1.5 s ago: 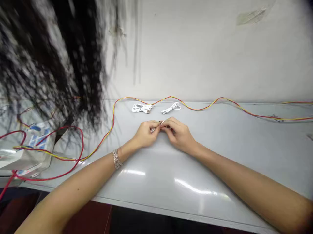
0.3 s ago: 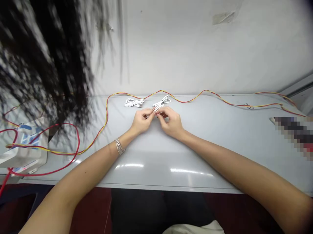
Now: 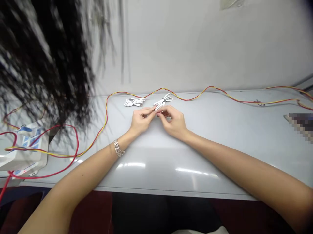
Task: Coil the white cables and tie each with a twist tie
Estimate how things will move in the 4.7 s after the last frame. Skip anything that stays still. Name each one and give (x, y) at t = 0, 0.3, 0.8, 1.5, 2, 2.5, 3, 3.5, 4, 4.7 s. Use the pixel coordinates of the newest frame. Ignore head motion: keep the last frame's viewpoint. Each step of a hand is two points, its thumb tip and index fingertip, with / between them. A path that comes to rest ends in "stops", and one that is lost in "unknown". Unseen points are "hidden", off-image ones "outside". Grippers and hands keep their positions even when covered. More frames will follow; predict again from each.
coiled white cable: (156, 110) (158, 110) (157, 111) (155, 113) (156, 113) (155, 113) (154, 113) (156, 113) (155, 116) (155, 111)
left hand: (158, 112)/(160, 108) (160, 113)/(162, 108) (158, 114)/(161, 109) (157, 114)/(159, 111) (160, 116)/(155, 112) (160, 115)/(158, 110) (159, 115)/(157, 109) (160, 116)/(159, 111) (159, 114)/(153, 104) (160, 114)/(157, 115)

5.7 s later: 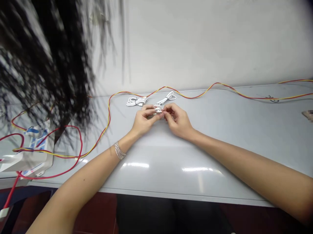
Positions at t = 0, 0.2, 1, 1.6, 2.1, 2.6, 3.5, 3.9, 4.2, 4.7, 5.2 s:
coiled white cable: (158, 110) (158, 113) (159, 109) (157, 116) (158, 116) (158, 115) (159, 113) (158, 111) (161, 107) (168, 103) (169, 103)
coiled white cable: (137, 103) (137, 103) (137, 103) (137, 103) (137, 103) (137, 103) (137, 103) (137, 103) (142, 102) (147, 105) (157, 109)
left hand: (164, 115)/(162, 113) (162, 112)/(159, 106) (163, 114)/(162, 115) (159, 110)/(162, 109) (163, 113)/(164, 110) (164, 114)/(162, 108) (159, 111)/(162, 108) (152, 105)/(155, 105) (142, 107)/(143, 99) (147, 108)/(148, 102) (158, 110)/(152, 101)
right hand: (163, 113)/(164, 113) (163, 113)/(164, 115) (164, 112)/(165, 113) (163, 115)/(161, 116) (164, 114)/(158, 115) (163, 115)/(154, 111) (158, 115)/(161, 104) (160, 109)/(168, 106) (163, 108)/(169, 106) (172, 107)/(174, 99) (157, 118)/(159, 113)

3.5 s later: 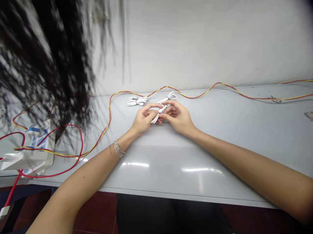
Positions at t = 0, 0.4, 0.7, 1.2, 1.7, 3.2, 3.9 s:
coiled white cable: (159, 113) (158, 111) (161, 107) (169, 103) stops
coiled white cable: (138, 103) (138, 103) (142, 102) (147, 105) (158, 109) (156, 112) (156, 111)
left hand: (160, 111)/(162, 108) (153, 105)/(156, 105) (142, 107)/(144, 99) (148, 108)/(148, 102) (158, 110)/(153, 101) (157, 108)/(158, 109) (160, 112)/(160, 106)
right hand: (159, 115)/(162, 104) (161, 109)/(168, 106) (164, 108)/(170, 106) (172, 107)/(175, 99) (158, 118)/(160, 113) (161, 116)/(159, 115) (162, 114)/(160, 113)

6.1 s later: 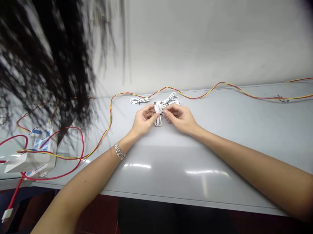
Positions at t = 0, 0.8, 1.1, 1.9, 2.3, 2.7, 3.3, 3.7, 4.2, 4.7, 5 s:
coiled white cable: (158, 112) (157, 110) (159, 113) (151, 106) (152, 107) (158, 111) (160, 111) (161, 112) (161, 111) (159, 112) (159, 113)
black twist tie: (162, 112) (162, 111) (164, 113) (158, 118) (165, 116) hidden hidden hidden hidden hidden hidden
left hand: (163, 114)/(160, 106) (161, 112)/(154, 105) (163, 115)/(159, 106) (154, 106)/(146, 102) (152, 108)/(148, 101) (160, 114)/(155, 103) (160, 109)/(161, 106) (160, 111)/(154, 109) (155, 106)/(147, 107) (153, 104)/(154, 106) (161, 113)/(155, 106)
right hand: (164, 112)/(164, 114) (166, 115)/(165, 116) (166, 113)/(167, 114) (164, 120)/(162, 121) (168, 113)/(165, 115) (160, 118)/(160, 114) (163, 112)/(167, 117) (162, 113)/(165, 120) (162, 112)/(163, 114) (162, 114)/(160, 112) (161, 117)/(161, 115)

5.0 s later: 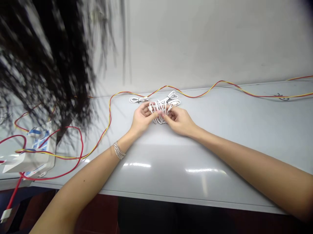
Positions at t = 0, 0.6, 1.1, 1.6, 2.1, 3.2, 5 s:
coiled white cable: (158, 111) (158, 111) (158, 110) (159, 112) (159, 112) (162, 114) (151, 103)
left hand: (161, 111)/(155, 105) (158, 108)/(156, 104) (161, 111)/(157, 103) (163, 113)/(162, 104) (161, 112)/(161, 120) (164, 114)/(166, 122) (149, 105)/(150, 113)
right hand: (161, 115)/(161, 113) (160, 115)/(161, 112) (161, 115)/(162, 114) (160, 116)/(159, 108) (160, 114)/(158, 114) (159, 117)/(164, 120) (165, 110)/(165, 108)

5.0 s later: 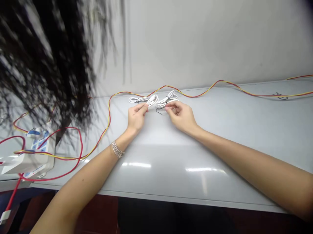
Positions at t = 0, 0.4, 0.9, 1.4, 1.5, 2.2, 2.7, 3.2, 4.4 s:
coiled white cable: (151, 103) (152, 104) (160, 109) (158, 108) (158, 108) (159, 108) (160, 110) (161, 113) (160, 110)
black twist tie: (160, 112) (159, 114) (153, 111) (157, 109) (157, 109) (158, 111) (159, 114) (160, 117) hidden
left hand: (149, 105)/(150, 113) (151, 106)/(152, 108) (157, 113)/(160, 108) (156, 111)/(153, 107) (155, 110)/(153, 105) (158, 110)/(156, 108) (163, 111)/(159, 112) (165, 114)/(162, 117) (161, 112)/(162, 112)
right hand: (165, 109)/(164, 108) (166, 116)/(164, 118) (162, 113)/(162, 115) (163, 113)/(163, 115) (162, 113)/(163, 115) (159, 114)/(161, 117) (163, 114)/(163, 116) (165, 115)/(163, 117) (161, 117)/(160, 118)

